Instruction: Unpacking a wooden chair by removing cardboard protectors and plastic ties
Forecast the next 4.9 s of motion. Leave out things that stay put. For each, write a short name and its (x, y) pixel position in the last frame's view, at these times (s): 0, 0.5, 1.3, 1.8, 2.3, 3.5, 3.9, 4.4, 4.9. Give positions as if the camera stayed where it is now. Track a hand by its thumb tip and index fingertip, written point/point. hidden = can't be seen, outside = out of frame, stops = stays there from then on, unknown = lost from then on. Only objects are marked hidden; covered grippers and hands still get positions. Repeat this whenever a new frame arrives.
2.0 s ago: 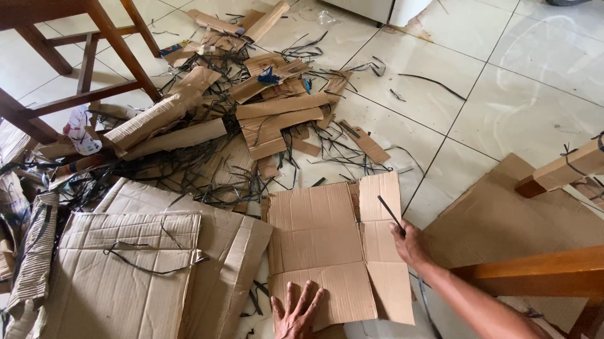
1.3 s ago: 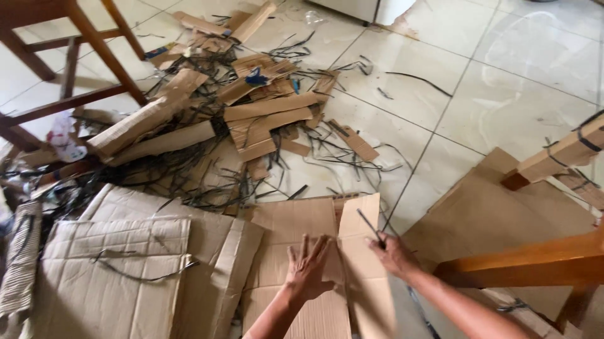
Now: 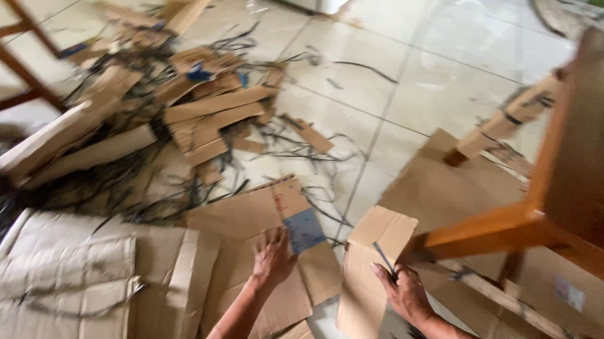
narrow creased cardboard strip: (370, 268) (453, 232) (471, 243) (484, 240) (492, 237) (498, 258) (492, 262) (470, 242) (435, 208)
long black plastic tie: (392, 273) (434, 277) (454, 286) (511, 279) (544, 275) (553, 303) (511, 302) (537, 331) outside
glossy wooden chair with bare seat: (562, 179) (562, 179) (562, 179) (562, 179) (562, 179) outside outside outside outside
folded cardboard sheet with blue label: (264, 254) (260, 230) stops
left hand: (297, 257)/(286, 226) (464, 274)/(427, 204) (492, 279)/(466, 204) (494, 262)/(477, 214) (508, 267)/(489, 215) (518, 281)/(503, 251) (504, 293)/(486, 252) (499, 263)/(483, 225) (458, 221)/(446, 192)
right hand: (376, 269)/(385, 279) (425, 270)/(431, 262) (444, 280)/(447, 277) (496, 271)/(496, 271) (463, 234)/(484, 221) (478, 274)/(485, 247) (495, 291)/(514, 282) (525, 329)/(534, 325) outside

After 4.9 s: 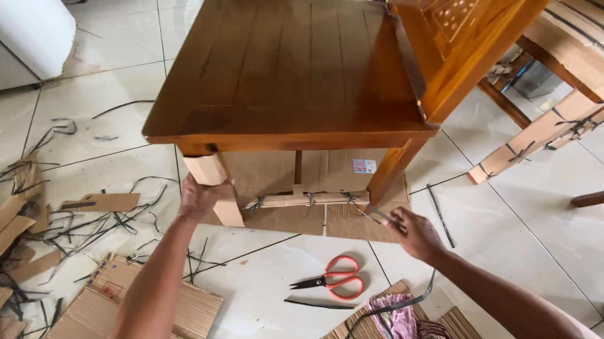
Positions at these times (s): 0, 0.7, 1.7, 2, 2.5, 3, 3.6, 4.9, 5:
narrow creased cardboard strip: (215, 186) (210, 186) (373, 203) (376, 185) (374, 181) (375, 179) (366, 182) stops
long black plastic tie: (396, 224) (387, 176) (416, 200) (418, 195) (404, 184) (403, 176) (382, 247) (392, 242) (388, 185)
glossy wooden chair with bare seat: (302, 85) (292, 81) (314, 76) stops
left hand: (236, 184)/(218, 167) (233, 181)/(213, 165) (392, 210)/(359, 184) (399, 190)/(358, 174) (389, 185)/(360, 173) (394, 177)/(375, 168) (382, 180)/(375, 169) (380, 180)/(377, 175) (380, 180)/(378, 175)
right hand: (389, 225)/(392, 217) (371, 182)/(383, 174) (403, 198)/(397, 180) (401, 190)/(398, 186) (395, 180)/(393, 179) (395, 168)/(386, 164) (356, 228)/(366, 199) (390, 213)/(384, 203) (390, 199)/(389, 192)

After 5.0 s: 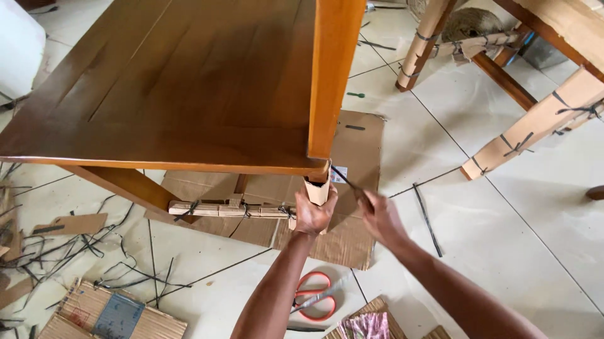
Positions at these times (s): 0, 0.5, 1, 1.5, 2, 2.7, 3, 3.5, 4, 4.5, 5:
narrow creased cardboard strip: (317, 194) (319, 194) (317, 193) (318, 194) (321, 205) (325, 200) (331, 207) (323, 195) (319, 197) stops
long black plastic tie: (356, 189) (357, 230) (340, 230) (344, 228) (342, 231) (326, 200) (328, 199) (329, 204) (327, 205) stops
left hand: (336, 189)/(333, 184) (339, 197)/(338, 193) (336, 197)/(326, 186) (318, 217)/(312, 189) (302, 183)/(305, 180) (302, 205)/(310, 195) (312, 212)/(319, 196) (325, 217)/(331, 209) (335, 217)/(339, 214) (338, 223)/(342, 215) (338, 215)/(340, 209)
right hand: (359, 205)/(358, 198) (325, 210)/(320, 184) (305, 197)/(308, 179) (311, 196)/(315, 174) (303, 196)/(312, 174) (319, 205)/(342, 155) (338, 195)/(344, 174) (337, 180)/(337, 170) (335, 205)/(337, 200) (329, 205)/(336, 209) (333, 204)/(333, 203)

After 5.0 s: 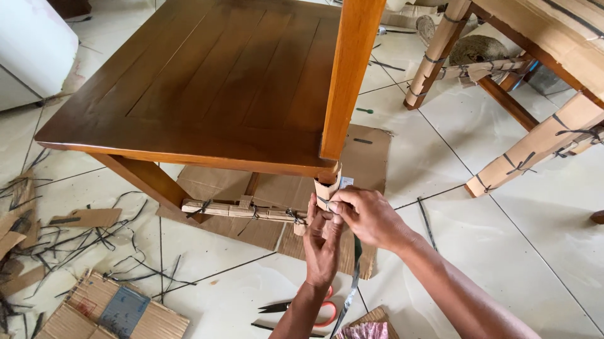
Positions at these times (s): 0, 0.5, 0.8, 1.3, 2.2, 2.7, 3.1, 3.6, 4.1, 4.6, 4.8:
left hand: (341, 220)/(343, 216) (342, 218)/(343, 227) (337, 219)/(331, 233) (339, 217)/(338, 214) (322, 215)/(328, 217) (326, 212)/(325, 229) (327, 214)/(331, 222) (327, 215)/(332, 223) (329, 214)/(333, 224) stops
right hand: (337, 210)/(337, 209) (340, 209)/(336, 208) (339, 210)/(338, 211) (348, 216)/(349, 217) (353, 237)/(360, 238) (357, 226)/(350, 229) (340, 208)/(341, 203) (338, 210)/(344, 212) (339, 211)/(335, 209) (335, 209)/(342, 194) (330, 213)/(340, 197)

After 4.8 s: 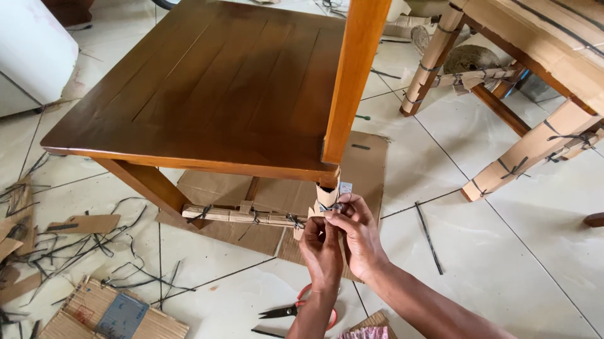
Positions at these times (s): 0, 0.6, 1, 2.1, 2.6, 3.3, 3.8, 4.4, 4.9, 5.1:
left hand: (332, 220)/(335, 227) (332, 220)/(334, 228) (325, 218)/(330, 224) (290, 203)/(305, 206) (276, 183)/(289, 196) (297, 173)/(299, 171) (280, 194)/(291, 210) (306, 210)/(311, 214) (314, 238)/(319, 242) (331, 245)/(338, 243)
right hand: (330, 218)/(340, 202) (332, 214)/(334, 209) (352, 203)/(354, 206) (362, 174)/(362, 181) (342, 192)/(344, 201) (341, 205)/(337, 208) (349, 178)/(350, 186) (351, 177)/(344, 181) (330, 220)/(334, 215) (331, 219)/(338, 216)

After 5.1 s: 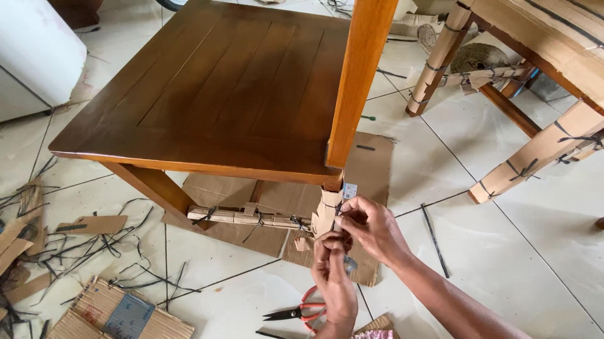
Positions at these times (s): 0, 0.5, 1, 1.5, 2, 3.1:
left hand: (337, 248)/(345, 246) (333, 227)/(332, 217) (331, 222)/(334, 222) (330, 212)/(338, 216) (329, 212)/(338, 222) (337, 221)/(334, 215)

